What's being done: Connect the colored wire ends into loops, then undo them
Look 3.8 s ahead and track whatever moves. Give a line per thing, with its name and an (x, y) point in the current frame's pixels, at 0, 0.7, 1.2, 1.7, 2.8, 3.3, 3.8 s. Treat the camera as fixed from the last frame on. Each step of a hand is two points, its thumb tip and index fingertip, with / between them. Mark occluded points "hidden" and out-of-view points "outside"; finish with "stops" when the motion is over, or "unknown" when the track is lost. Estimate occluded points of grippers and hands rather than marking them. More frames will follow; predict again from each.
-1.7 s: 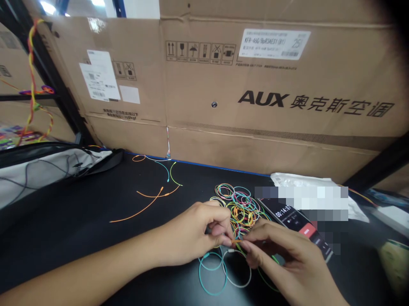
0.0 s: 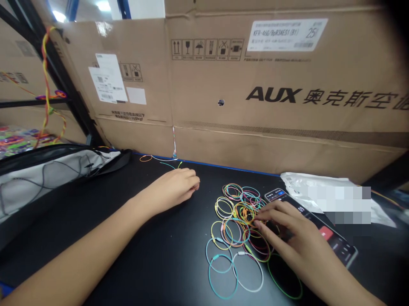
orange wire with screw clasp: hidden hidden (261, 207) (278, 218) (260, 233) (279, 246) (288, 243)
orange wire with screw clasp: (191, 187) (205, 183) stops
left hand: (191, 189)/(194, 193) (232, 221)/(237, 218) (254, 268)/(265, 273) (256, 269)/(261, 274) (242, 208)/(230, 198) (246, 214)/(234, 206) (255, 244)/(256, 249)
right hand: (258, 221)/(254, 225) (255, 257)/(244, 233) (274, 252)/(254, 220) (273, 211)/(264, 217) (275, 214)/(280, 203) (281, 212)/(279, 196) (319, 210)/(316, 189)

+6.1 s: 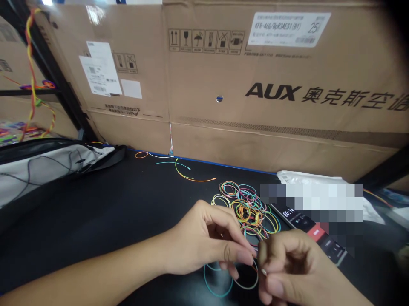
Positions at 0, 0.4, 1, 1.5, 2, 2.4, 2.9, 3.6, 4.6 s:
orange wire with screw clasp: (257, 259) (256, 261) (253, 260) (249, 249) (243, 246) (244, 246) hidden hidden (252, 233)
lime green wire: (178, 172) (178, 172) (178, 172) (178, 172) (178, 172) (178, 172) (178, 172) (178, 172) (170, 165)
left hand: (261, 263)/(259, 254) (264, 286)/(261, 263) (256, 273)/(252, 267) (249, 250)/(246, 254) (235, 245)/(239, 248) (234, 244)/(223, 248) (234, 237)/(229, 260) (231, 244)/(226, 260) (186, 178)/(192, 181)

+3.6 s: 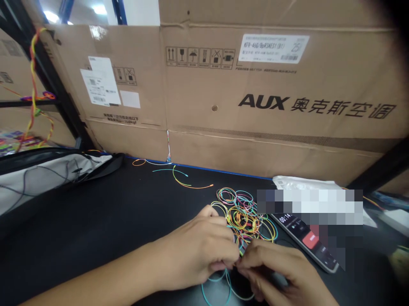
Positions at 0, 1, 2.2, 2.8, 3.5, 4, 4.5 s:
lime green wire: (176, 179) (167, 174) (230, 207) (259, 238) (268, 248) (258, 259) (248, 263)
left hand: (228, 254)/(223, 270) (183, 186)/(190, 189) (237, 252)/(241, 264) outside outside (252, 249)/(235, 249) (255, 258)/(235, 250)
right hand: (242, 263)/(238, 281) (248, 236)/(240, 240) (245, 243)/(232, 220) (261, 219)/(260, 224) (271, 214)/(259, 222) (264, 237)/(246, 222) (257, 249)/(233, 231)

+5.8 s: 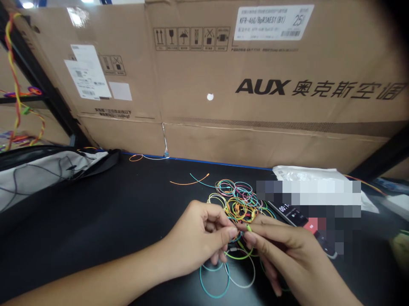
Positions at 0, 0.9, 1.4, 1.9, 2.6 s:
lime green wire: (238, 253) (245, 256) (246, 250) (242, 247) (249, 261)
left hand: (244, 236)/(233, 238) (249, 258)/(249, 249) (249, 258)/(244, 245) (249, 253)/(241, 249) (244, 240)/(246, 227)
right hand: (242, 233)/(229, 244) (245, 276)/(258, 262) (243, 264)/(260, 258) (237, 255)/(255, 269) (250, 238)/(254, 250)

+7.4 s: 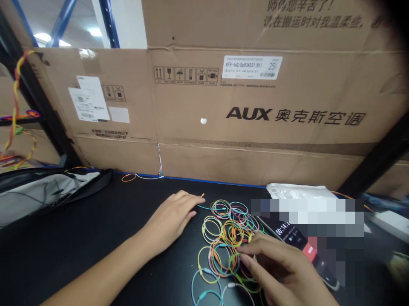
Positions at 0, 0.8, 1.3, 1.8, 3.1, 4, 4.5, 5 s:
teal wire: (208, 208) (205, 216) (222, 233) (253, 266) (234, 249) (231, 249) (226, 269) (228, 266)
left hand: (193, 212)/(206, 204) (193, 210)/(197, 214) (204, 214)/(209, 216) (235, 260)/(232, 260) (220, 248)/(220, 253) (223, 249)/(217, 251) (238, 277)/(213, 271) (236, 274)/(210, 271)
right hand: (240, 255)/(233, 263) (246, 254)/(235, 240) (245, 256)/(237, 246) (244, 268)/(240, 267) (244, 251)/(246, 254) (240, 259)/(244, 260) (236, 288)/(231, 272) (240, 269)/(239, 271)

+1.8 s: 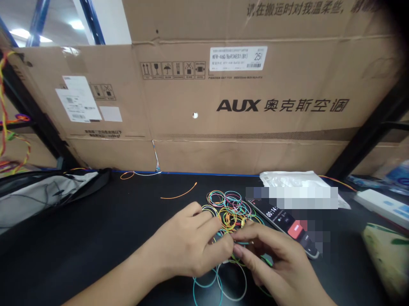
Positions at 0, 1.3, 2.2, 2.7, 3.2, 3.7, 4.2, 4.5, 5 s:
teal wire: (242, 243) (226, 231) (223, 231) (218, 248) (220, 245) (226, 216) (232, 233) (228, 234) (244, 262)
left hand: (226, 239)/(223, 240) (213, 232)/(213, 236) (215, 231)/(211, 234) (227, 253)/(207, 251) (226, 250)/(205, 251) (205, 221)/(196, 235) (216, 223)/(210, 232) (216, 222)/(213, 231) (232, 263)/(241, 275)
right hand: (234, 245)/(231, 246) (235, 232)/(237, 235) (230, 238)/(234, 239) (226, 262)/(222, 249) (230, 247)/(230, 248) (252, 211)/(252, 221) (261, 217)/(250, 223) (243, 244)/(240, 242) (236, 223)/(231, 228)

